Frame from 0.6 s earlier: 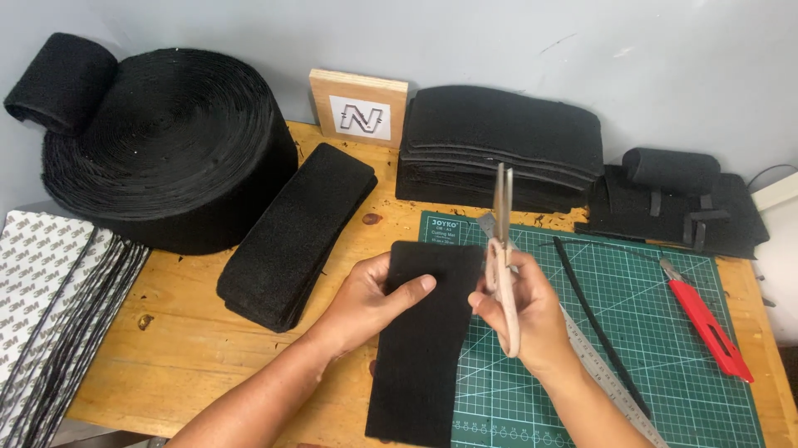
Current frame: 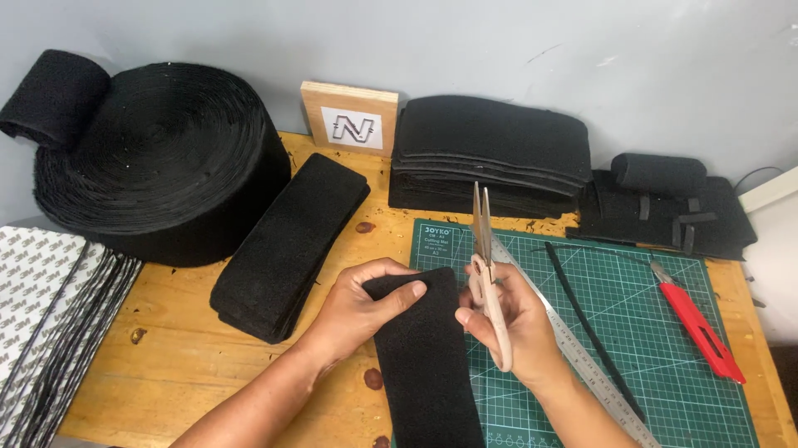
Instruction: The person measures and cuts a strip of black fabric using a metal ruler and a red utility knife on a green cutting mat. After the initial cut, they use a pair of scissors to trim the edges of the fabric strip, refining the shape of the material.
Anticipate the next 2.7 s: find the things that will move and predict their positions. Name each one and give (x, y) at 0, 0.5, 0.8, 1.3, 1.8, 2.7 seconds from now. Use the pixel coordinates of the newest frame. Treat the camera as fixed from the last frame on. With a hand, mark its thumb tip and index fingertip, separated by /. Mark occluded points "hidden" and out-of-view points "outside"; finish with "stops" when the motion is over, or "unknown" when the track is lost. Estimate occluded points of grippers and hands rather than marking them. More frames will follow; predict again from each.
black fabric strip: (428, 371) (436, 344) (404, 259) (431, 374) (433, 338) (432, 370)
scissors with beige handles: (486, 274) (478, 274) (512, 247) (486, 297) (536, 236) (493, 267)
left hand: (423, 288)/(421, 284) (403, 262)/(402, 259) (310, 225)/(314, 211) (386, 266)/(447, 311) (434, 304)/(444, 283) (431, 298)/(445, 274)
right hand: (458, 318)/(470, 274) (454, 317)/(463, 277) (485, 289)/(501, 248) (481, 332)/(475, 288) (499, 277)/(514, 236) (465, 308)/(479, 263)

